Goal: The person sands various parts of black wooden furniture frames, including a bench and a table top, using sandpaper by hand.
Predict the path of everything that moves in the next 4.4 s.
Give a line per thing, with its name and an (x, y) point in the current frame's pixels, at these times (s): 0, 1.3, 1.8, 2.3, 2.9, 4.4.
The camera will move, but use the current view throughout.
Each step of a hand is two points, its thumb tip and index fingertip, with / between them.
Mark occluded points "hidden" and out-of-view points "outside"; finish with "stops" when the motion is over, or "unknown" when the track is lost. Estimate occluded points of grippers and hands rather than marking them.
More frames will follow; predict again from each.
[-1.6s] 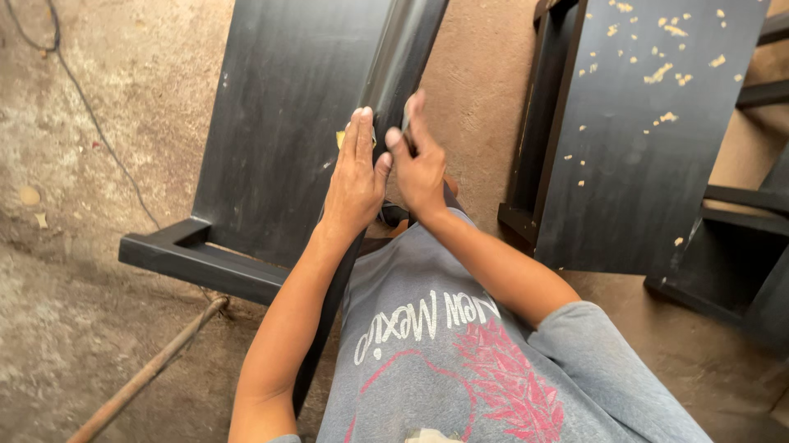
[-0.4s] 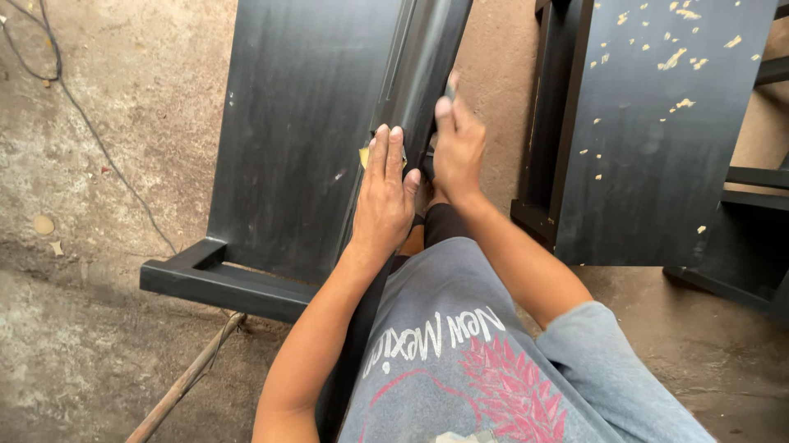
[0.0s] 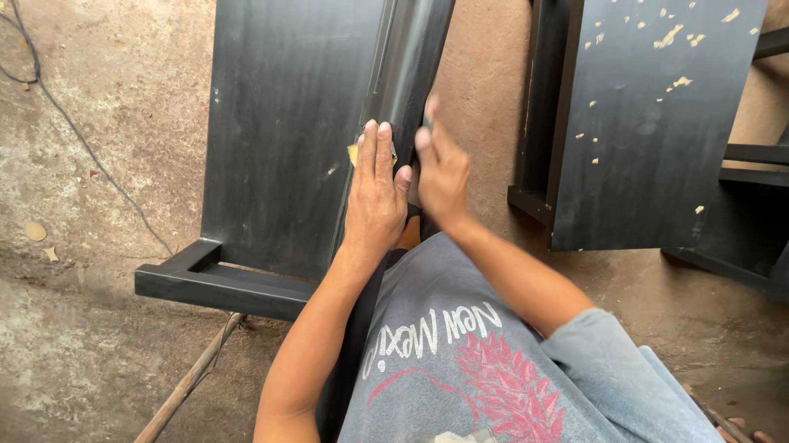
yellow-backed gray sandpaper piece: (361, 154) outside outside hidden hidden hidden
yellow-backed gray sandpaper piece: (428, 117) hidden hidden hidden outside (367, 274)
left hand: (407, 167)/(382, 125) outside outside outside (442, 65)/outside (366, 358)/(330, 323)

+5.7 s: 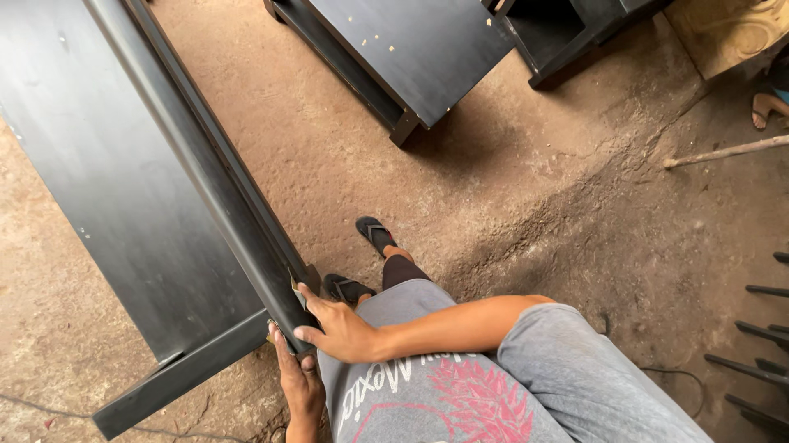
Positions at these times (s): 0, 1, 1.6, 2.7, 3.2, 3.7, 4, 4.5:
yellow-backed gray sandpaper piece: (272, 335) (275, 328) (255, 308) (397, 167) (440, 116) (455, 15) outside (485, 44)
yellow-backed gray sandpaper piece: (298, 293) (267, 250) (312, 280) (407, 163) (450, 115) (461, 15) outside (501, 10)
left hand: (309, 350)/(275, 330) (297, 333)/(274, 316) (282, 315)/(260, 295) (404, 172)/(399, 174) (440, 120)/(434, 121) (457, 13)/(454, 20) outside (482, 39)/(485, 49)
right hand: (290, 320)/(295, 269) (291, 286)/(283, 264) (345, 282)/(335, 279) (616, 115)/(601, 92) (708, 51)/(681, 32) outside outside (509, 7)/(506, 0)

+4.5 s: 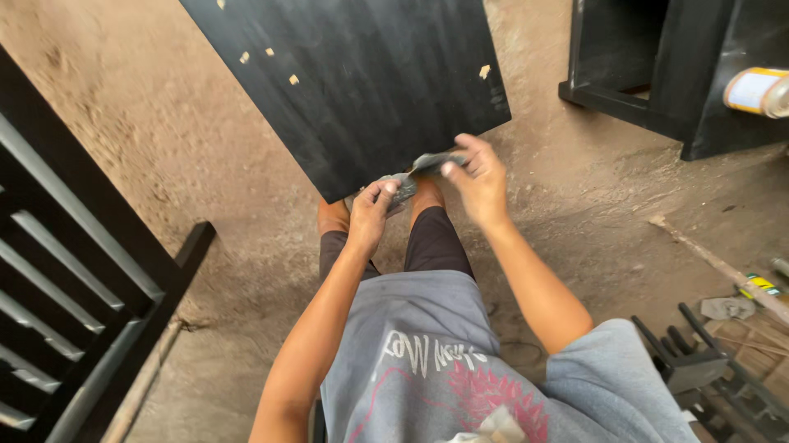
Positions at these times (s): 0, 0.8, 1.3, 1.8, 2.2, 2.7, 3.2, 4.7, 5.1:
yellow-backed gray sandpaper piece: (397, 190) (352, 203) (339, 211) (405, 176) (423, 216) (412, 232) (459, 210) (386, 146) (394, 149)
yellow-backed gray sandpaper piece: (436, 161) (472, 136) (461, 135) (434, 139) (440, 135) (443, 138) (448, 143) (442, 120) (451, 104)
left hand: (389, 188)/(399, 186) (349, 188)/(356, 190) (335, 211)/(339, 203) (463, 245)/(417, 190) (473, 329)/(436, 252) (434, 329)/(421, 258) (471, 225)/(460, 217) (386, 155)/(385, 124) (395, 159)/(393, 127)
right hand: (446, 168)/(456, 141) (476, 141)/(471, 141) (464, 140)/(467, 126) (441, 153)/(433, 132) (441, 154)/(431, 133) (444, 152)/(434, 130) (453, 164)/(439, 143) (442, 133)/(434, 109) (447, 130)/(444, 109)

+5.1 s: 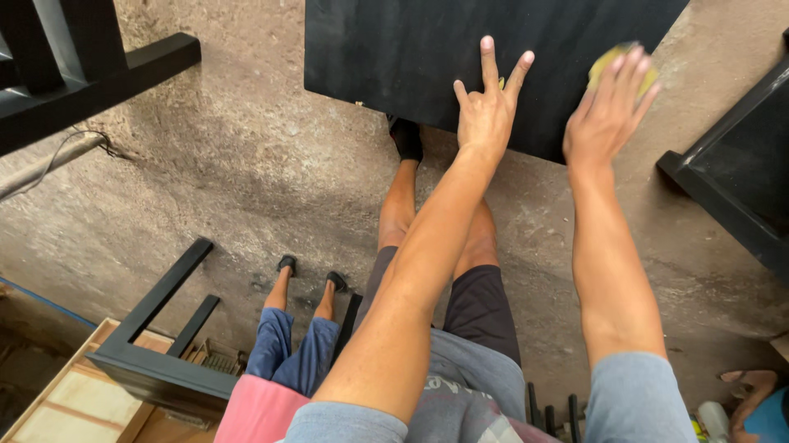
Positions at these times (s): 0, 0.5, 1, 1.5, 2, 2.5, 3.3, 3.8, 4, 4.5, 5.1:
yellow-backed gray sandpaper piece: (501, 84) (494, 77) (494, 75) (492, 79) (492, 76) (491, 79) (491, 85) (506, 31) (515, 30) (517, 31) (521, 39)
yellow-backed gray sandpaper piece: (621, 71) (592, 106) (643, 46) (592, 112) (602, 94) (601, 101) (619, 94) (605, 73) (583, 103) (615, 69) outside
left hand: (490, 98)/(525, 51) (486, 86)/(523, 40) (477, 92)/(521, 43) (479, 85)/(522, 38) (475, 92)/(517, 44) (473, 95)/(517, 45) (484, 87)/(518, 50) (502, 70)/(531, 7) (508, 42)/outside (502, 54)/outside (513, 47)/outside
right hand: (585, 103)/(606, 72) (579, 107)/(600, 74) (604, 90)/(629, 57) (580, 120)/(600, 89) (576, 122)/(595, 91) (576, 114)/(601, 85) (585, 110)/(608, 81) (572, 109)/(583, 79) (572, 115)/(573, 88) (604, 86)/(606, 54) outside

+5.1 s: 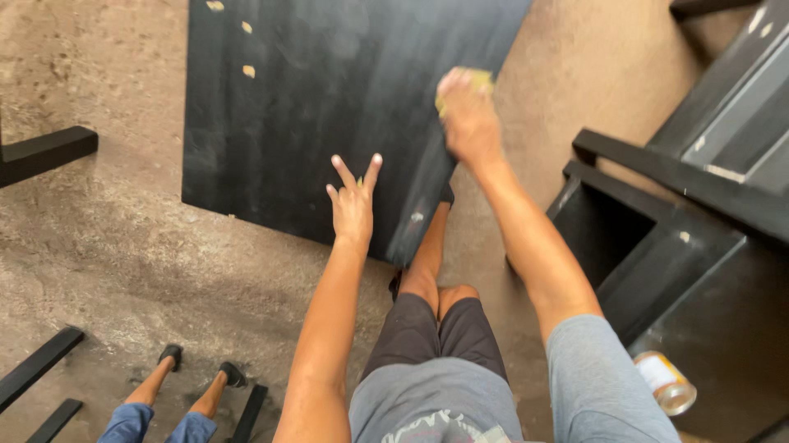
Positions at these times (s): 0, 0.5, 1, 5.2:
yellow-backed gray sandpaper piece: (360, 183) outside (366, 12) hidden
yellow-backed gray sandpaper piece: (464, 91) outside outside hidden
left hand: (357, 187)/(373, 153) outside (377, 26)/(378, 3) outside
right hand: (448, 113)/(446, 84) outside outside outside

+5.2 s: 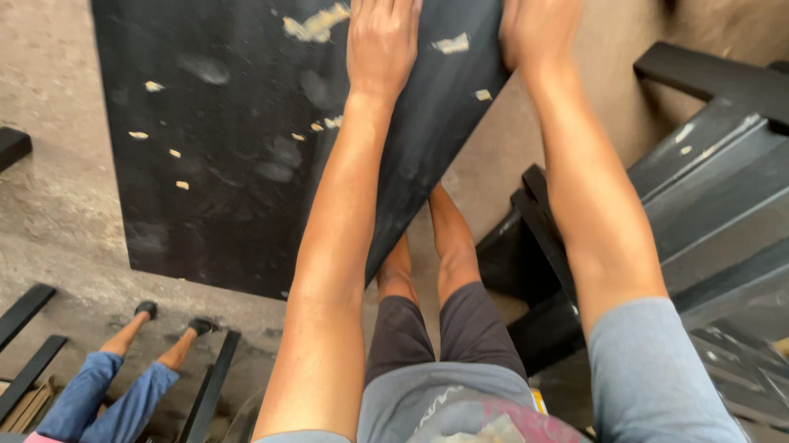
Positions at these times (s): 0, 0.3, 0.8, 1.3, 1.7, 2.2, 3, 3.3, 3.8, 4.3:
yellow-backed gray sandpaper piece: hidden (414, 29) (381, 26) (378, 14) stops
yellow-backed gray sandpaper piece: hidden (475, 81) outside outside outside outside outside outside outside outside
left hand: (418, 27)/(412, 5) (423, 73)/(429, 31) (404, 63)/(395, 17) (407, 60)/(399, 11) (403, 56)/(395, 7) (403, 64)/(395, 16) (404, 56)/(398, 6) (403, 61)/(396, 11) (403, 58)/(398, 8) (401, 65)/(396, 17)
right hand: (489, 37)/(480, 34) (482, 67)/(476, 38) outside outside outside outside outside outside outside outside

